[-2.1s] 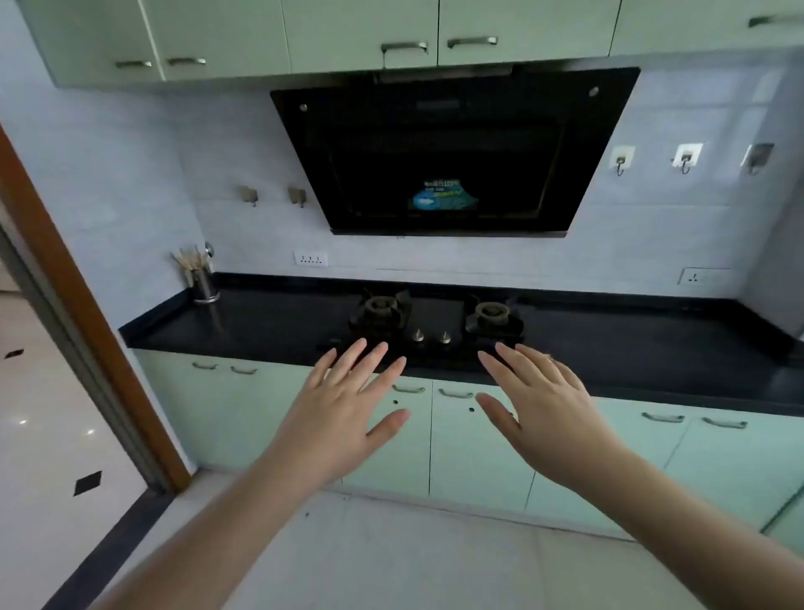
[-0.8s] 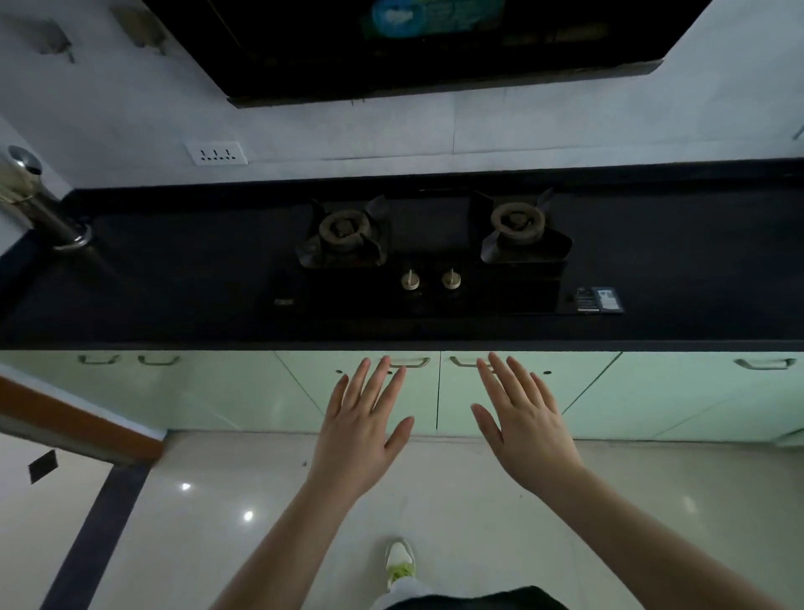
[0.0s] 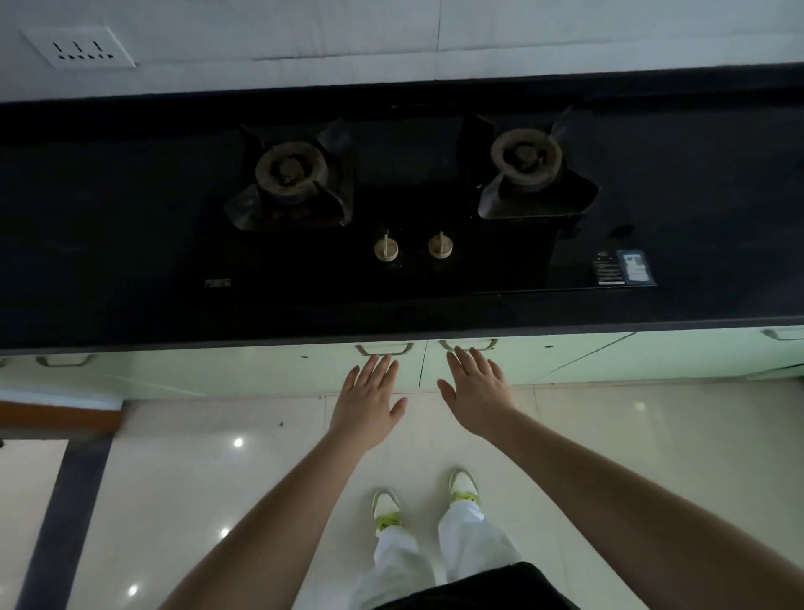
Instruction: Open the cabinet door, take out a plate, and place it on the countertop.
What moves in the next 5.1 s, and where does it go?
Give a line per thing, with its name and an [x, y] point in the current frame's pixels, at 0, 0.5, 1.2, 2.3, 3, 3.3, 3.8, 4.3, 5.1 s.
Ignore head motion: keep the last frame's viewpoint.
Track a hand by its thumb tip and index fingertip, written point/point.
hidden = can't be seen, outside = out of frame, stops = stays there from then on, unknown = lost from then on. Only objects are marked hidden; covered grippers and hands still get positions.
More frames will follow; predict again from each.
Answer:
pale green cabinet door (left-hinged): [337, 370] [333, 371] [328, 388] [291, 405] [280, 423] [270, 423] [262, 421] [206, 383] [206, 383]
pale green cabinet door (right-hinged): [515, 361] [515, 360] [541, 395] [609, 428] [617, 436] stops
left hand: [402, 394]/[390, 357] [397, 379]/[392, 360] [383, 436]/[365, 443] [356, 514]/[338, 496] [283, 577]/[268, 545] outside/[208, 573] outside/[169, 575] [223, 566]/[220, 507] [313, 415]/[303, 378]
right hand: [440, 378]/[452, 349] [443, 365]/[455, 344] [475, 447]/[499, 447] [634, 551]/[641, 527] [492, 543]/[493, 494] [400, 564]/[404, 507] [311, 593]/[319, 528] [321, 555]/[328, 496] [365, 404]/[369, 368]

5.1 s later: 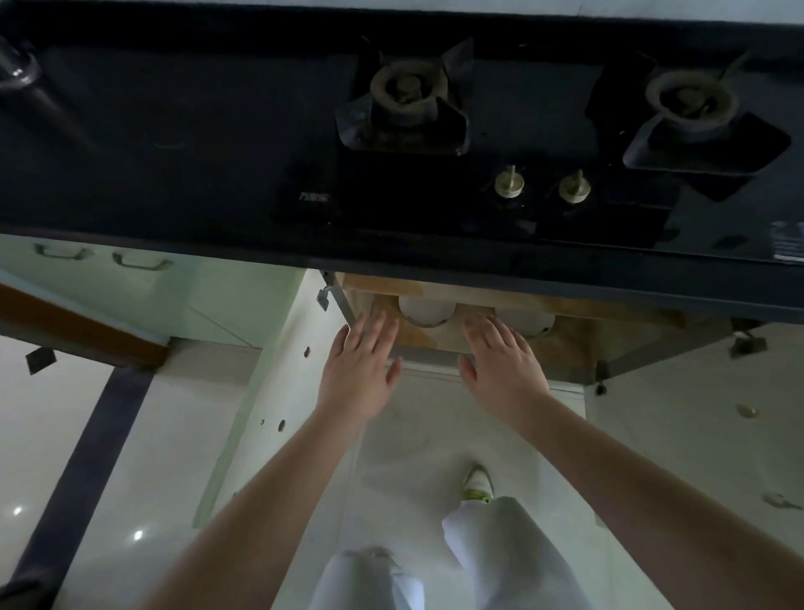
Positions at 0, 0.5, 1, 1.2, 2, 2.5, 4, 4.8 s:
white 'Life' plate with cartoon rim: [416, 264] [416, 264] [416, 264] [416, 264] [417, 252] [426, 268] [428, 363] outside
left hand: [399, 356]/[391, 316] [418, 328]/[411, 300] [418, 314]/[410, 289] [416, 314]/[411, 291] [420, 309]/[416, 289] [375, 278]/[387, 274] [384, 365]/[392, 354] [245, 587]/[266, 557]
right hand: [461, 354]/[469, 316] [438, 323]/[444, 294] [434, 314]/[441, 292] [434, 312]/[439, 292] [442, 257]/[442, 259] [452, 277]/[451, 272] [479, 371]/[470, 356] [494, 585]/[469, 555]

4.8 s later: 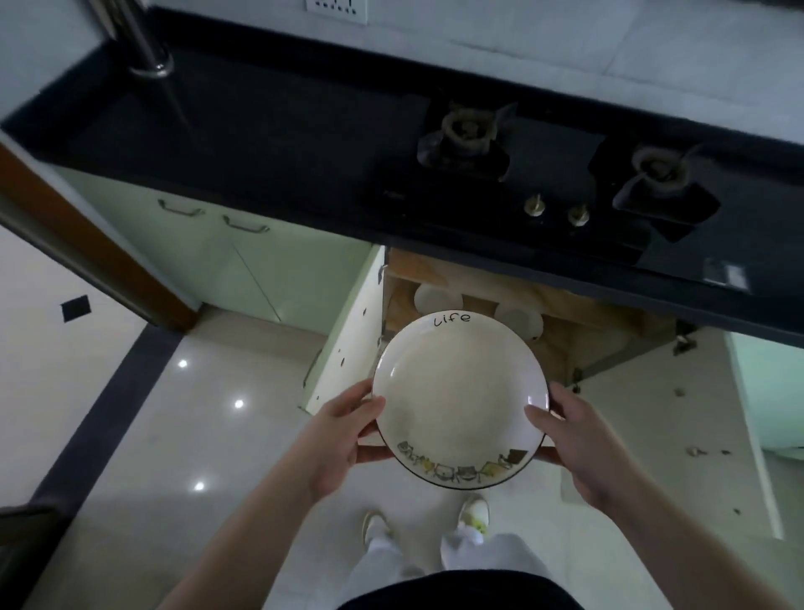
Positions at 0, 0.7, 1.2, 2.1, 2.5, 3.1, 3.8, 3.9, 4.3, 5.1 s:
white 'Life' plate with cartoon rim: [461, 400] [570, 463] [397, 564] [7, 397] outside outside [90, 83] [101, 84] [133, 103] [158, 112]
left hand: [381, 402]/[397, 385] [455, 474]/[474, 431] outside/[263, 579] outside outside outside [16, 68]/[23, 37] [32, 70]/[39, 45] [82, 93]/[91, 77] [115, 106]/[116, 80]
right hand: [527, 409]/[516, 388] [657, 449]/[658, 408] [501, 497]/[489, 467] [140, 369]/[69, 317] [42, 285]/outside outside [153, 107]/[163, 83] [161, 105]/[173, 85] [169, 115]/[189, 105] [188, 124]/[210, 118]

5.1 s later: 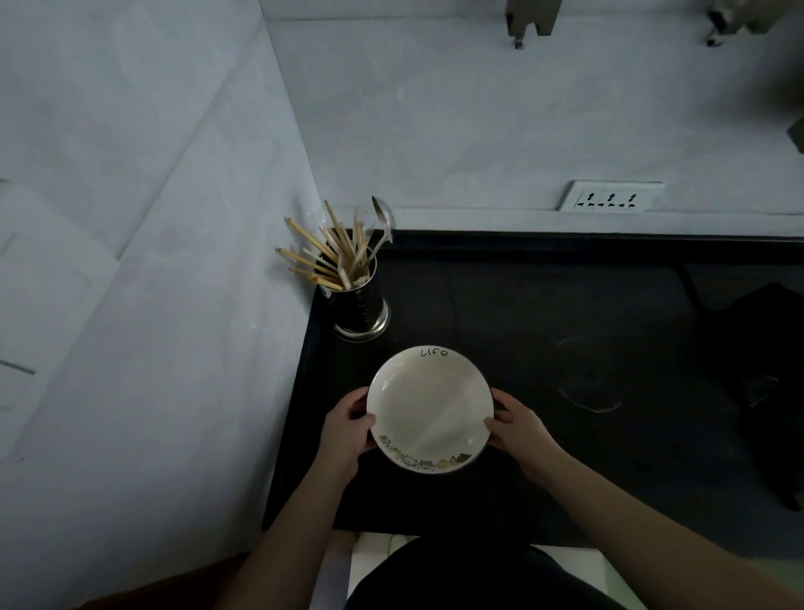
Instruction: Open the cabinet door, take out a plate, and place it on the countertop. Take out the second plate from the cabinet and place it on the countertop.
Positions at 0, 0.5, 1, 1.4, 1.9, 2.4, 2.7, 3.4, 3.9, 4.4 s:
left hand: [375, 419]/[374, 386] [376, 416]/[371, 384] [367, 409]/[349, 386] [438, 456]/[427, 417] [464, 512]/[442, 448] outside/[522, 512] outside unknown
right hand: [482, 422]/[485, 391] [481, 417]/[488, 384] [495, 412]/[495, 390] [547, 450]/[535, 429] [555, 513]/[550, 445] outside/[625, 566] outside unknown

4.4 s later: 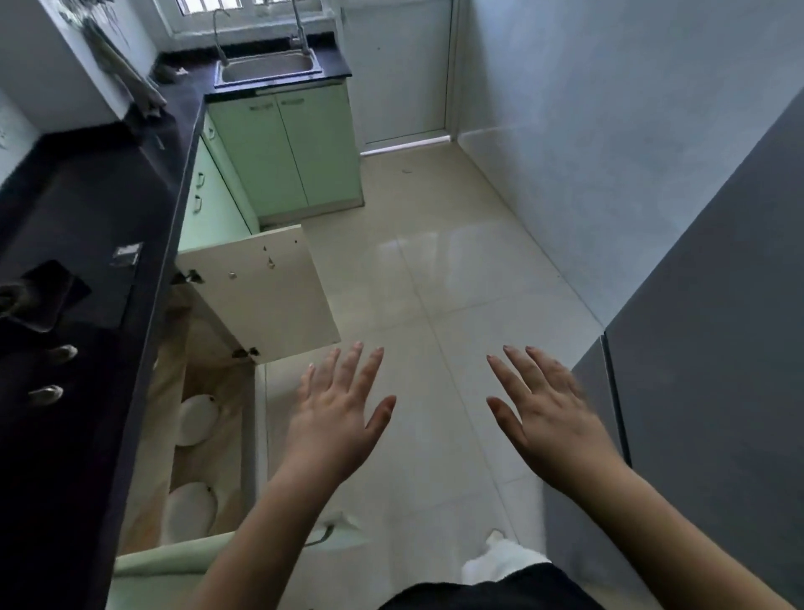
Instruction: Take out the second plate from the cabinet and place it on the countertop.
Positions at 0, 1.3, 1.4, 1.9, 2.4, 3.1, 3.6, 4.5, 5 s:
left hand: [389, 395]/[376, 344] [217, 277]/[183, 268] [204, 278]/[170, 271] [171, 273]/[140, 278] [183, 256]/[156, 276] [204, 282]/[176, 302] [201, 320]/[178, 333] [203, 389]/[180, 396] [190, 377]/[166, 379]
right hand: [495, 395]/[494, 344] [294, 220]/[276, 212] [270, 220]/[252, 212] [214, 231]/[194, 228] [184, 224]/[157, 226] [213, 246]/[188, 246] [201, 291]/[178, 292] [205, 369]/[187, 370] [187, 360]/[166, 356]

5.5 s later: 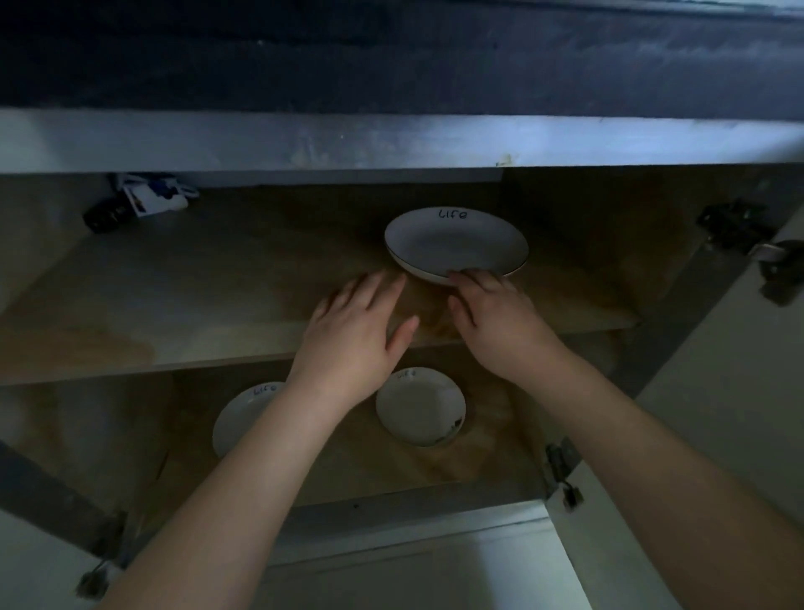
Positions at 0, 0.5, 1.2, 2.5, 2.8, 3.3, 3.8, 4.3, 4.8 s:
white 'Life' plate with cartoon cats: [456, 244] [461, 263] [450, 274] [416, 318] [400, 366] hidden hidden hidden hidden
left hand: [412, 316]/[401, 270] [385, 241]/[386, 242] [354, 241]/[374, 269] [310, 284]/[329, 278] [234, 314]/[275, 305] unknown
right hand: [449, 296]/[447, 270] [506, 291]/[504, 259] [558, 262]/[527, 283] [520, 298]/[495, 302] [532, 317]/[487, 326] unknown

